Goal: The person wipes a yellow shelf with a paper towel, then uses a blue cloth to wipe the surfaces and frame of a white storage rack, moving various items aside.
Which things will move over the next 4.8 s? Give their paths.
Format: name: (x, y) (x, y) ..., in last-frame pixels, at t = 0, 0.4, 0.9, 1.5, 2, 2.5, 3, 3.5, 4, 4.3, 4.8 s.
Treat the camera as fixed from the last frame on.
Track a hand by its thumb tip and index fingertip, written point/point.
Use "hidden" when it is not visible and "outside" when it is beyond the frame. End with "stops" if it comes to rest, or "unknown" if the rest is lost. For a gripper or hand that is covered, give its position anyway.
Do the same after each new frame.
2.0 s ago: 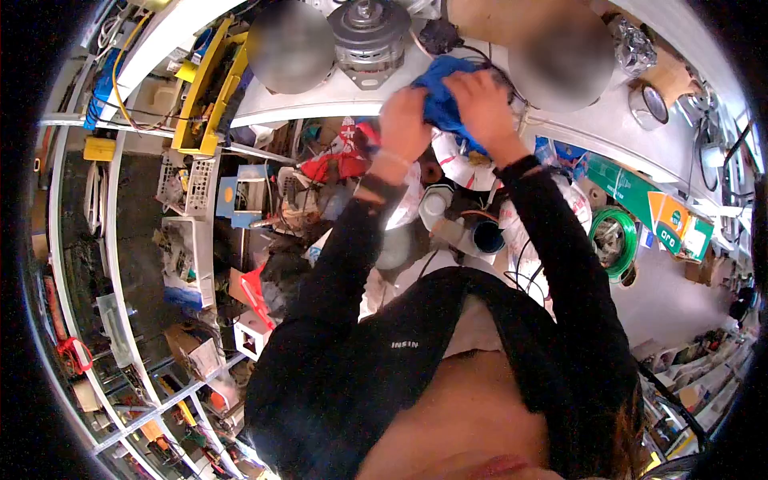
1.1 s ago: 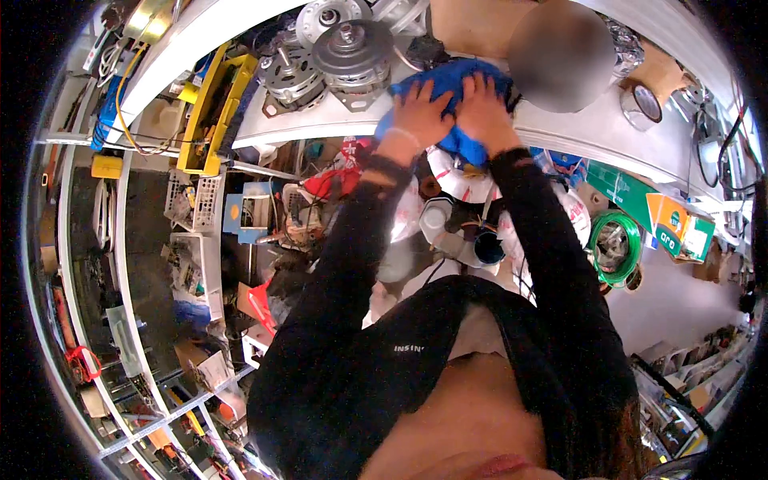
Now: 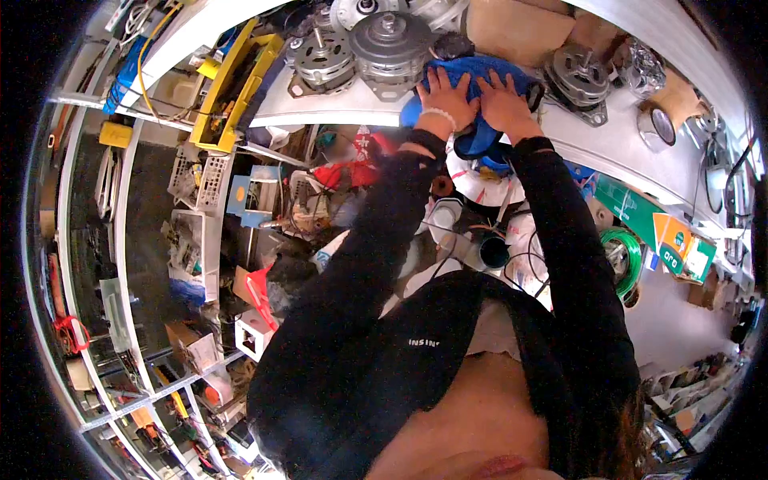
blue cloth: (475, 94) (476, 99) (427, 116) (324, 114) (286, 103) (347, 116) (468, 116) (333, 116) (289, 105) (291, 105) (337, 116)
left hand: (476, 99)/(463, 73) (478, 112)/(469, 82) (395, 128)/(406, 111) (295, 125)/(300, 106) (289, 99)/(281, 90) (338, 119)/(332, 109) (471, 139)/(464, 119) (314, 119)/(310, 109) (297, 87)/(289, 74) (300, 82)/(290, 75) (325, 113)/(314, 105)
right hand: (482, 101)/(480, 81) (483, 113)/(482, 95) (437, 141)/(435, 115) (338, 141)/(323, 120) (302, 119)/(292, 96) (376, 139)/(354, 116) (479, 149)/(481, 119) (352, 148)/(336, 115) (305, 134)/(299, 95) (305, 129)/(300, 93) (363, 139)/(345, 115)

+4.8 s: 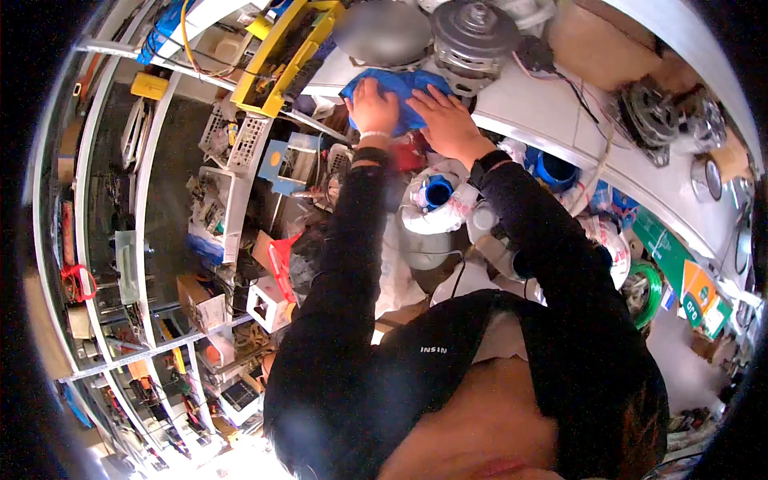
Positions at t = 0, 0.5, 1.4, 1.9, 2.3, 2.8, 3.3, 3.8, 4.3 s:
blue cloth: (401, 98) (537, 133) (634, 271) (637, 180) (655, 187) (671, 208) (682, 213) (636, 203) (582, 421)
left hand: (388, 93)/(376, 82) (525, 148)/(521, 132) (620, 274)/(638, 250) (621, 205)/(631, 171) (642, 217)/(644, 172) (646, 219)/(665, 200) (669, 224)/(689, 222) (610, 194)/(636, 190) (573, 391)/(583, 391)
right hand: (426, 129)/(412, 100) (552, 161)/(544, 145) (681, 266)/(680, 254) (628, 182)/(651, 175) (658, 194)/(675, 179) (673, 232)/(689, 224) (684, 234)/(704, 220) (645, 237)/(656, 217) (562, 443)/(567, 446)

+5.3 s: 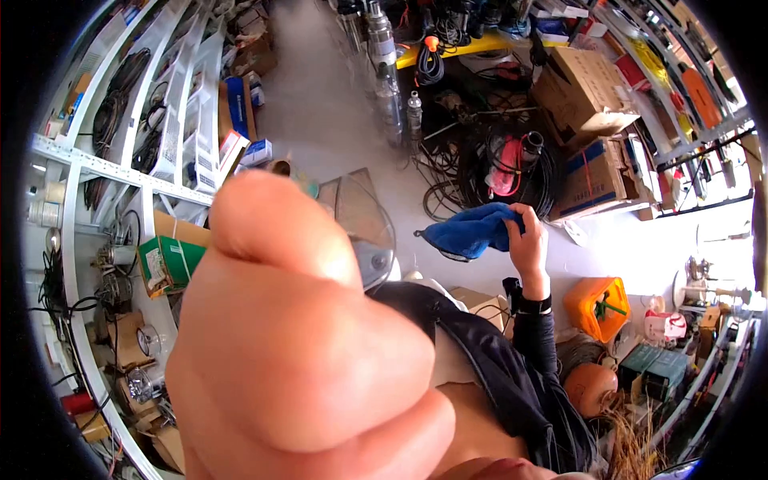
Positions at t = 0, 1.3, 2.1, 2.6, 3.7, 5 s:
blue cloth: (473, 230) (591, 128) (657, 193) (691, 240) (730, 240) (750, 196)
left hand: outside (560, 123)/(564, 105) (640, 157)/(643, 156) (684, 213)/(685, 212) (727, 217)/(728, 218) (745, 193)/(744, 189)
right hand: (508, 219)/(511, 208) (623, 146)/(625, 133) (668, 222)/(669, 217) (696, 264)/(697, 260) (732, 256)/(733, 254) (750, 199)/(754, 196)

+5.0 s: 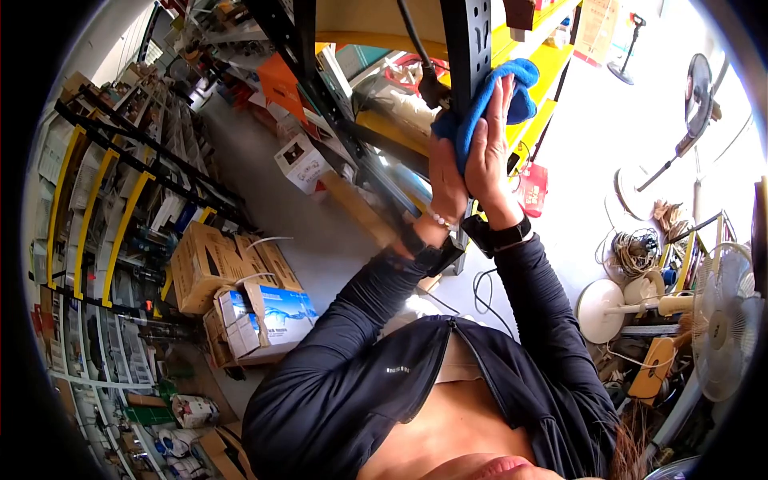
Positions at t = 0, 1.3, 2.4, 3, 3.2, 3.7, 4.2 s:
blue cloth: (490, 106) (468, 139) (477, 123) (481, 85) (478, 128) (477, 135) (467, 196)
left hand: (441, 135)/(455, 114) (448, 137)/(453, 135) (447, 135)/(462, 126) (449, 86)/(452, 77) (458, 144)/(457, 129) (466, 146)/(460, 136) (457, 221)/(460, 197)
right hand: (477, 121)/(495, 78) (476, 157)/(491, 122) (457, 133)/(481, 97) (468, 99)/(481, 56) (467, 150)/(493, 116) (464, 153)/(483, 118) (461, 216)/(472, 194)

